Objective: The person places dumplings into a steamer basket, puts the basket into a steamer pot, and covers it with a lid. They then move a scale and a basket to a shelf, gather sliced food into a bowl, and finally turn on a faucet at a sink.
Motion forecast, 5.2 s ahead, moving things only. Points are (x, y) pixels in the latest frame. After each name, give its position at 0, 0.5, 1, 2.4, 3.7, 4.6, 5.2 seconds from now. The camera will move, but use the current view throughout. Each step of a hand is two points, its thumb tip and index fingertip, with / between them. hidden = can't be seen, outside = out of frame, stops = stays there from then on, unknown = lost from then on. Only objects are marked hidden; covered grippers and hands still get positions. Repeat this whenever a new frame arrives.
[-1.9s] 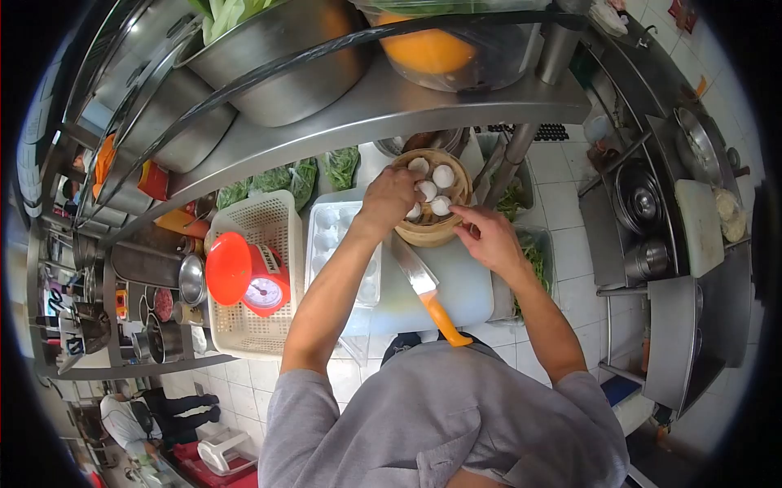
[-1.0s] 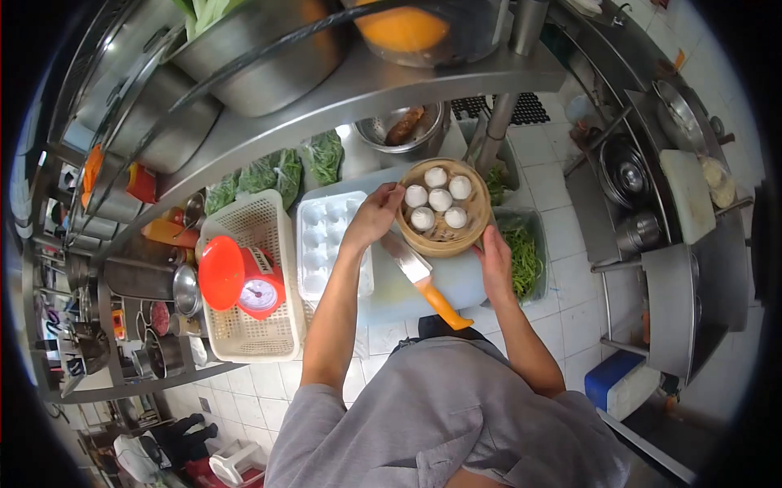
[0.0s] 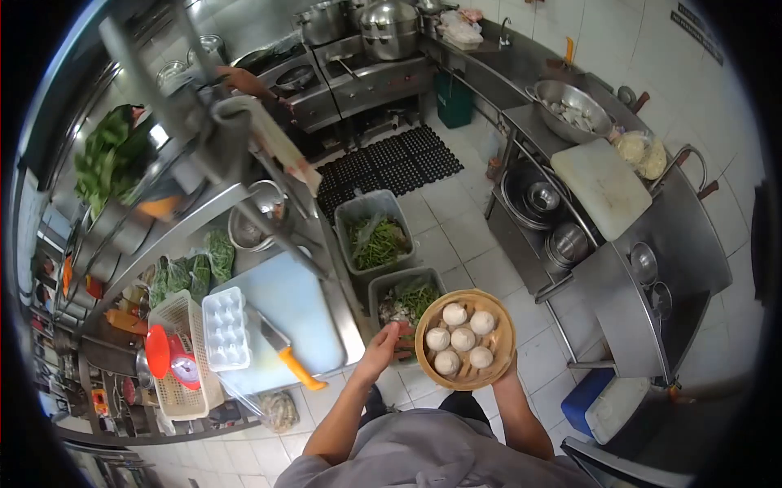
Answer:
bamboo steamer basket with dumplings: (466, 339) (525, 289) (513, 185) (403, 45) (390, 51) (386, 71) (384, 83)
domed steel steamer lid: (389, 17) (389, 17) (389, 17) (387, 21) (367, 16) (358, 6) outside
left hand: (395, 320)/(408, 321) (487, 262)/(503, 267) (478, 171)/(488, 171) (385, 45)/(392, 47) (371, 54)/(378, 54) unknown
right hand: (502, 328)/(486, 318) (554, 277)/(540, 273) (549, 186)/(541, 190) outside outside unknown

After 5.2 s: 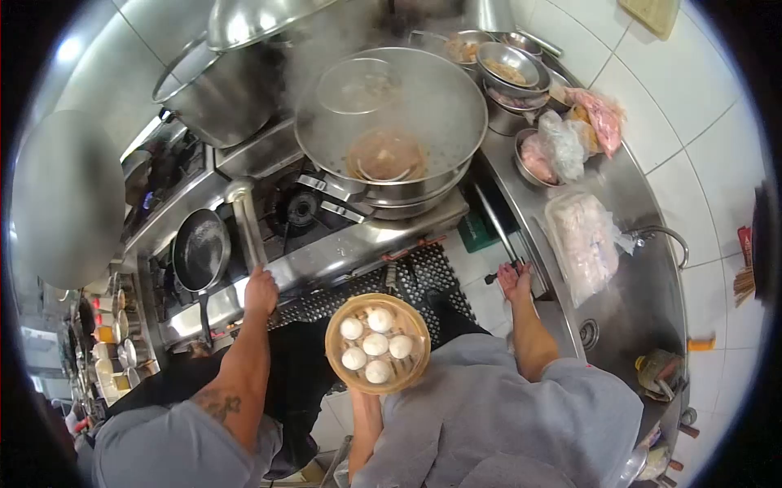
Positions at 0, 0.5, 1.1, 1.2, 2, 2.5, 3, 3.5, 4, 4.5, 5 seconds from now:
bamboo steamer basket with dumplings: (378, 343) (383, 342) (380, 337) (380, 332) (391, 289) (407, 292) (448, 167) (453, 92) (446, 105) (437, 112) (428, 120)
paper-lined bamboo steamer basket with dumplings: hidden hidden hidden hidden hidden (437, 305) (412, 293) (396, 305) (395, 306) (391, 309) (409, 291)
metal tongs: (505, 272) (505, 273) (502, 291) (511, 294) (479, 340) (513, 312) (574, 153) (517, 68) (496, 79) (479, 98) (528, 110)
left hand: (272, 284)/(270, 288) (285, 286)/(285, 283) (339, 340)/(350, 325) (346, 342)/(357, 325) (338, 325)/(352, 304) (359, 307)/(372, 285) (370, 314)/(382, 293) (365, 318)/(376, 291) (365, 314)/(375, 288) (365, 317)/(374, 291) (365, 310)/(376, 283)
right hand: (527, 261)/(517, 261) (527, 257)/(512, 259) (513, 337)/(499, 324) (527, 341)/(505, 317) (508, 339)/(475, 325) (544, 320)/(520, 301) (608, 134)/(588, 119) (530, 66)/(524, 58) (508, 81)/(500, 73) (494, 94)/(491, 89) (544, 112)/(524, 100)

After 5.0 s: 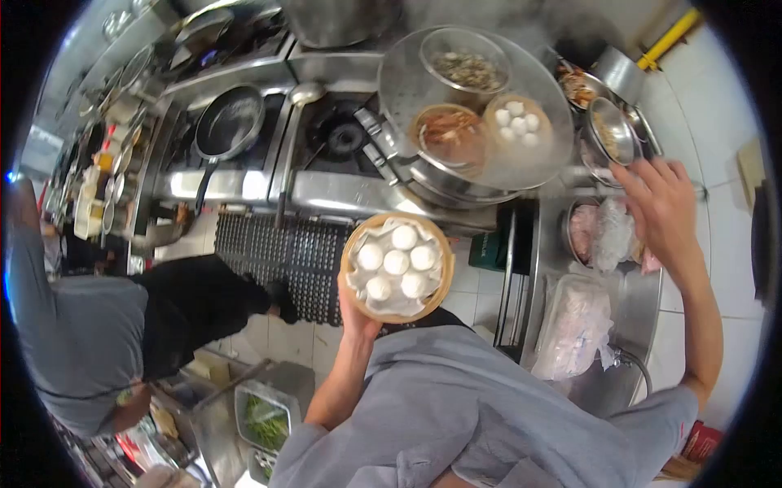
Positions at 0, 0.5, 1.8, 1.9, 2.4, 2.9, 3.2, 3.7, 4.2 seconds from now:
paper-lined bamboo steamer basket with dumplings: (397, 267) (420, 240) (529, 119) (528, 120) (529, 123) (537, 123) stops
domed steel steamer lid: outside outside outside outside outside outside outside outside (475, 10)
metal tongs: (617, 181) (510, 345) (598, 133) (598, 134) (593, 115) (575, 104) (574, 106) (464, 327) (503, 308)
left hand: (345, 264)/(370, 245) (345, 258)/(373, 239) (321, 293)/(325, 293) (306, 265)/(310, 264) (392, 9)/(399, 2) outside outside outside outside
right hand: (628, 193)/(619, 168) (532, 366)/(523, 329) (615, 139)/(616, 133) (615, 139)/(616, 133) (600, 120)/(603, 122) (595, 112)/(597, 113) (602, 138)/(601, 124) (471, 334)/(457, 331) (495, 304)/(502, 305)

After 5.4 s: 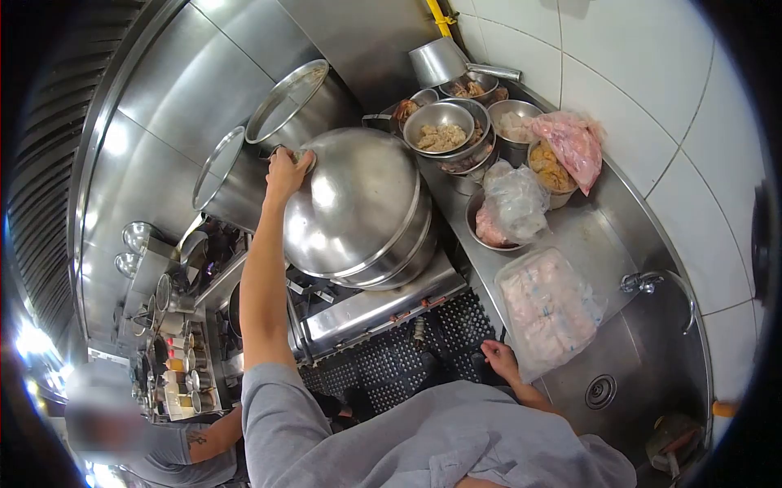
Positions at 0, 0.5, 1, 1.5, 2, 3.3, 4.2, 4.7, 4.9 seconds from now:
left hand: (311, 150)/(289, 151) (315, 155)/(289, 152) (383, 443)/(379, 435) outside unknown
right hand: (482, 343)/(483, 339) (476, 351)/(477, 348) (483, 380)/(488, 385) outside outside unknown

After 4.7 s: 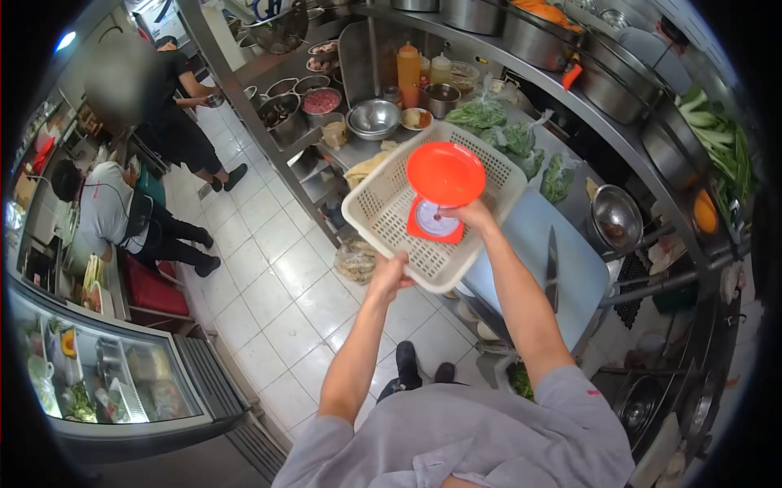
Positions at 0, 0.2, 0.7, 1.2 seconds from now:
red kitchen scale: (442, 193) (432, 213) (352, 250) (260, 314)
white perforated plastic basket: (434, 207) (416, 228) (333, 267) (262, 327)
left hand: (405, 255)/(402, 244) (377, 279)/(370, 262) (323, 339)/(293, 324) (272, 380)/(250, 383)
right hand: (445, 207)/(456, 183) (435, 215)/(438, 195) (367, 252)/(359, 240) (262, 309)/(256, 300)

